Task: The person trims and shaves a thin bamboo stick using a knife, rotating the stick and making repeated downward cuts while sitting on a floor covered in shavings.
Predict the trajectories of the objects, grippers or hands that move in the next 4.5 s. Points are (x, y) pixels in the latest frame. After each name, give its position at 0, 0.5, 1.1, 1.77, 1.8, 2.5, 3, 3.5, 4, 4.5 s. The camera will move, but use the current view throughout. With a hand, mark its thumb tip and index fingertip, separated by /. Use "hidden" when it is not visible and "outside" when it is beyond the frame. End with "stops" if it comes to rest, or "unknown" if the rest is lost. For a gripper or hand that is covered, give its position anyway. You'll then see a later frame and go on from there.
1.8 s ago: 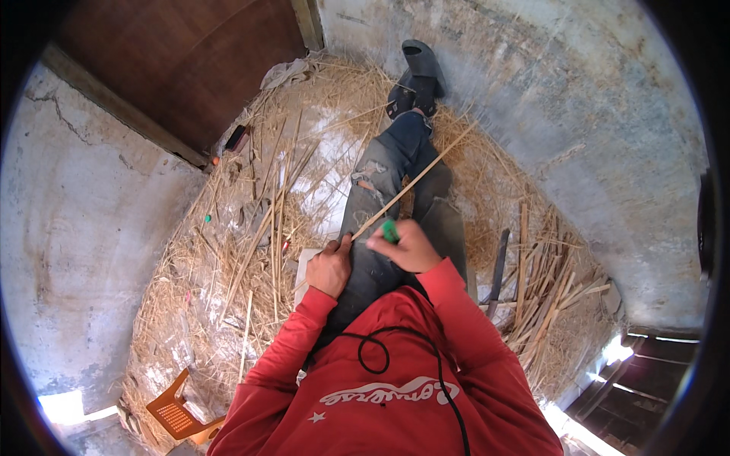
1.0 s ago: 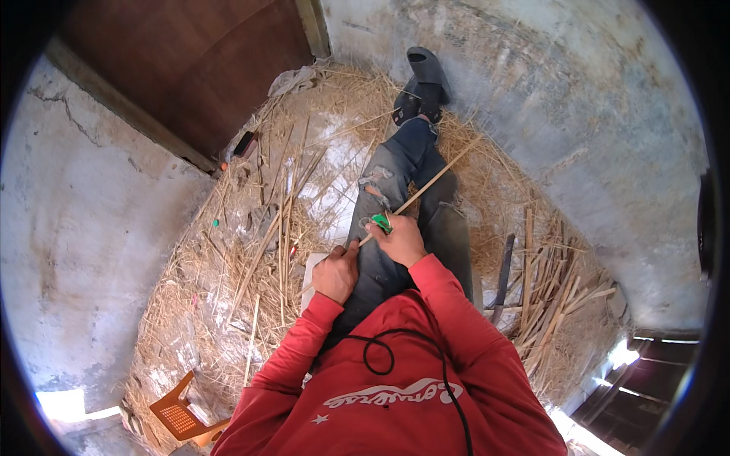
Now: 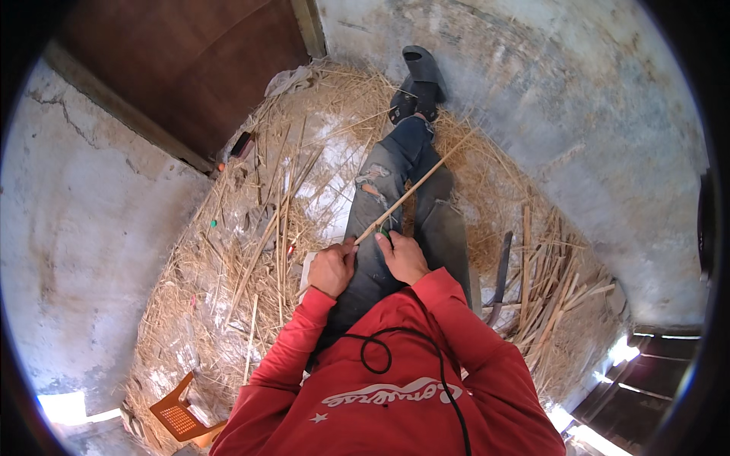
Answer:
thin bamboo stick: (411, 190) (400, 199) (335, 271) (360, 172) (363, 173) (375, 191) (400, 196) (409, 193) (393, 208) (347, 245)
green utility knife: (384, 234) (372, 240) (462, 224) (526, 212) (524, 213) (507, 225) (518, 211) (386, 235) (376, 237) (407, 222)
left hand: (354, 249)/(353, 242) (339, 263)/(338, 257) (239, 341)/(239, 336) (286, 276)/(284, 271) (288, 276)/(286, 270) (307, 280)/(304, 275) (332, 275)/(327, 268) (340, 263)/(340, 254) (324, 274)/(325, 269) (251, 312)/(248, 307)
right hand: (379, 236)/(388, 245) (367, 242)/(382, 249) (439, 193)/(437, 204) (520, 211)/(529, 207) (518, 213)/(526, 210) (493, 213)/(497, 225) (510, 200)/(508, 202) (383, 241)/(392, 242) (370, 239)/(379, 241) (513, 173)/(510, 176)

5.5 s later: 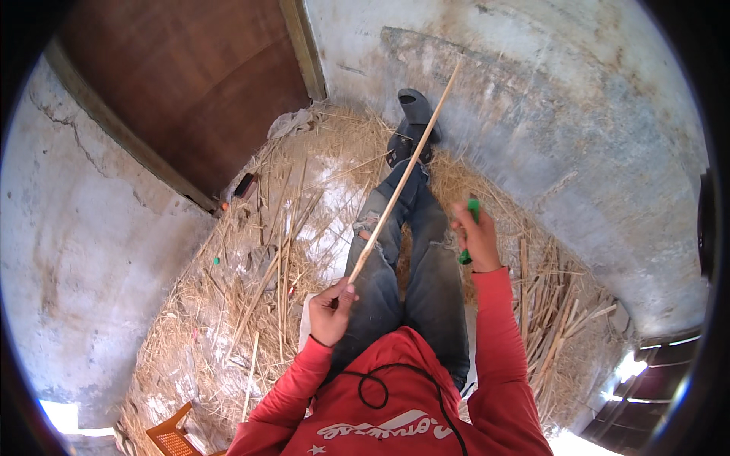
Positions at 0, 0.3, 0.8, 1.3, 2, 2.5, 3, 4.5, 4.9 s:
thin bamboo stick: (399, 188) (401, 168) (354, 268) (364, 280) (341, 306) (339, 295) (346, 307) (373, 278) (362, 290)
green utility knife: (470, 226) (411, 214) (405, 267) (381, 276) (364, 294) (384, 259) hidden (399, 271) (391, 271)
left hand: (351, 289)/(351, 279) (402, 279)/(401, 253) (341, 280)/(342, 263) (355, 294)/(355, 282) (322, 331)/(324, 320) (319, 326)/(320, 316) (328, 331)/(325, 321) (375, 284)/(372, 269) (365, 297)/(361, 283)
right hand: (458, 207)/(456, 205) (389, 217)/(392, 207) (410, 270)/(396, 259) (376, 283)/(389, 283) (358, 298)/(371, 299) (378, 262)/(382, 268) (411, 250)/(415, 263) (396, 278)/(403, 282) (389, 275)/(401, 278)

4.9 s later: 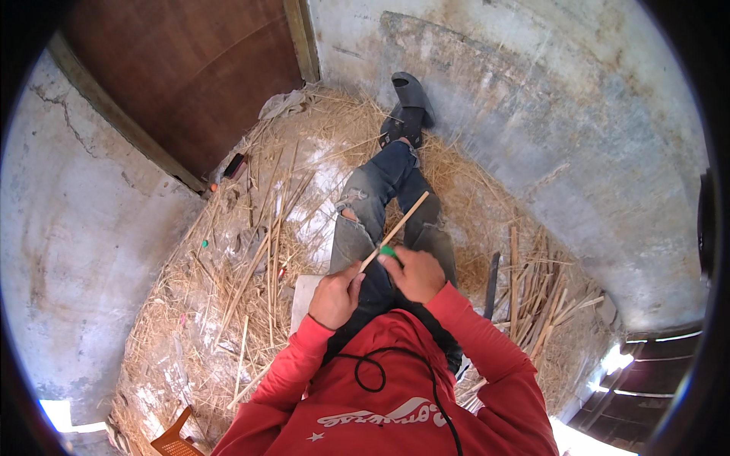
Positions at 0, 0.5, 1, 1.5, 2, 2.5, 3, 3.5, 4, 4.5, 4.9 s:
thin bamboo stick: (359, 270) (345, 278) (365, 267) (331, 287) (369, 256) (342, 288) (367, 276) (365, 265) (349, 291) (369, 263) (343, 283)
green utility knife: (388, 252) (385, 259) (383, 265) (383, 261) (383, 257) (410, 237) (439, 214) (385, 258) (384, 261) (383, 264) (396, 258)
left hand: (362, 277)/(358, 263) (344, 286)/(345, 276) (366, 274)/(369, 264) (327, 297)/(333, 293) (362, 265)/(370, 248) (336, 292)/(351, 282) (364, 281)/(379, 271) (366, 274)/(367, 260) (346, 298)/(344, 284) (367, 274)/(367, 259) (343, 293)/(341, 278)
right hand: (386, 255)/(397, 260) (464, 214)/(459, 230) (376, 269)/(387, 269) (517, 215)/(505, 232) (377, 264)/(385, 269) (498, 186)/(485, 196) (414, 213)/(410, 222) (381, 266)/(393, 269) (485, 199)/(477, 205) (377, 274)/(384, 269) (522, 193)/(513, 201)

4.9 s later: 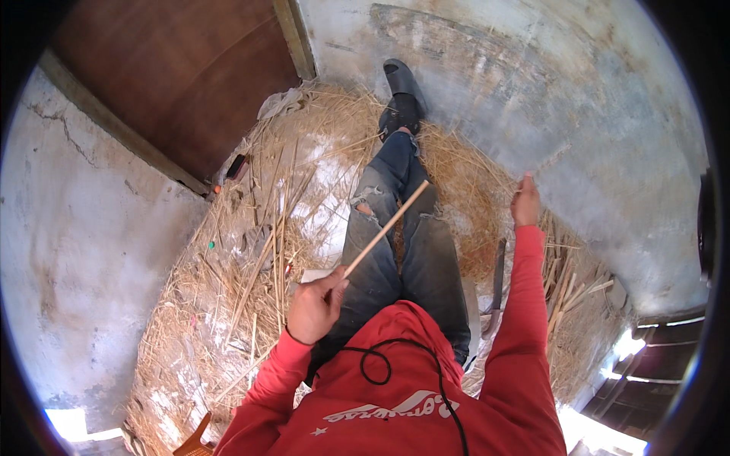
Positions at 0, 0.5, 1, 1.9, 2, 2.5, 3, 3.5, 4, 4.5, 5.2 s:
thin bamboo stick: (343, 275) (322, 282) (311, 290) (330, 273) (332, 269) (314, 281) (314, 281) (338, 264) (333, 271) (342, 266) (344, 264)
green utility knife: (396, 247) (410, 240) (398, 231) (376, 242) (373, 245) (394, 234) (386, 233) (376, 240) (380, 234) (387, 243) (376, 239)
left hand: (343, 284)/(341, 270) (330, 283)/(326, 281) (322, 287)/(319, 285) (348, 265)/(342, 267) (352, 260)/(346, 263) (304, 296)/(302, 288) (307, 288)/(310, 284) (336, 271)/(341, 262) (330, 277)/(334, 268) (336, 275)/(340, 266) (342, 272)/(344, 266)
right hand: (524, 176)/(515, 185) (413, 243)/(412, 248) (397, 231)/(399, 238) (376, 242)/(381, 251) (374, 245)/(379, 253) (395, 235)/(394, 244) (387, 234)/(388, 247) (375, 241)/(378, 254) (381, 234)/(385, 247) (387, 235)/(384, 253) (377, 239)/(381, 251)

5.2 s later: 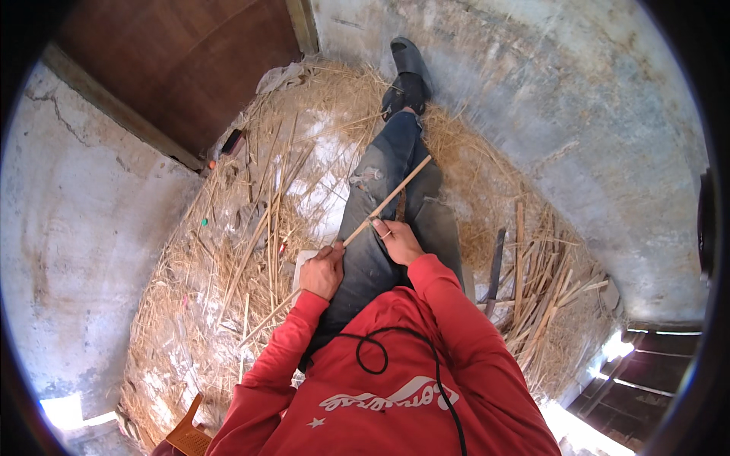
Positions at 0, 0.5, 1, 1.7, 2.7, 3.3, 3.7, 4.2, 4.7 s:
thin bamboo stick: (341, 246) (338, 249) (341, 248) (341, 248) (343, 249) (342, 249) (342, 246) (345, 240) (342, 229)
green utility knife: (375, 221) (390, 207) (396, 205) (392, 243) (375, 234) (381, 222) (422, 214) (433, 214) (454, 201)
left hand: (339, 255)/(341, 248) (331, 261)/(338, 245) (332, 258)/(340, 245) (334, 258)/(340, 247) (335, 259)/(340, 248) (331, 261)/(340, 246) (334, 259)/(342, 244) (341, 251)/(343, 240) (330, 246)/(335, 233)
right hand: (376, 222)/(379, 234) (391, 206)/(392, 219) (399, 204)/(399, 218) (387, 221)/(393, 246) (379, 229)/(387, 246) (369, 228)/(377, 226) (411, 215)/(413, 215) (416, 212)/(419, 219) (450, 184)/(445, 190)

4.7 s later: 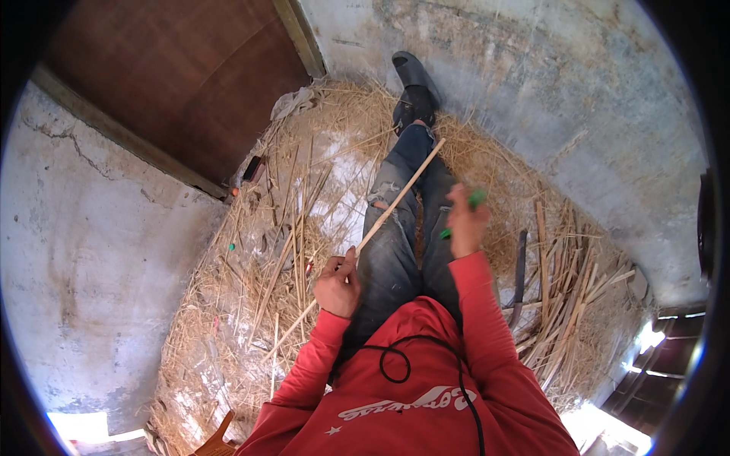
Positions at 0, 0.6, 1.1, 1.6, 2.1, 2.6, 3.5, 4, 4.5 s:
thin bamboo stick: (360, 245) (382, 233) (387, 235) (387, 243) (384, 249) (371, 258) (358, 273) (355, 274) (332, 254)
green utility knife: (468, 207) (421, 211) (423, 212) (429, 200) (385, 258) (376, 264) (382, 258) (402, 247) (469, 199)
thin bamboo shaving: hidden hidden hidden hidden hidden hidden hidden (386, 267) (448, 193)
left hand: (351, 263)/(354, 250) (369, 260)/(368, 247) (373, 262)/(370, 248) (363, 278)/(363, 268) (367, 273)/(365, 269) (353, 286)/(352, 280) (313, 325)/(315, 321) (317, 325)/(318, 317) (323, 289)/(321, 280)
right hand: (461, 192)/(458, 198) (395, 216)/(400, 207) (399, 214)/(399, 216) (419, 204)/(418, 211) (382, 262)/(397, 267) (373, 269)/(388, 271) (383, 258)/(393, 262) (386, 254)/(394, 243) (439, 195)/(449, 188)

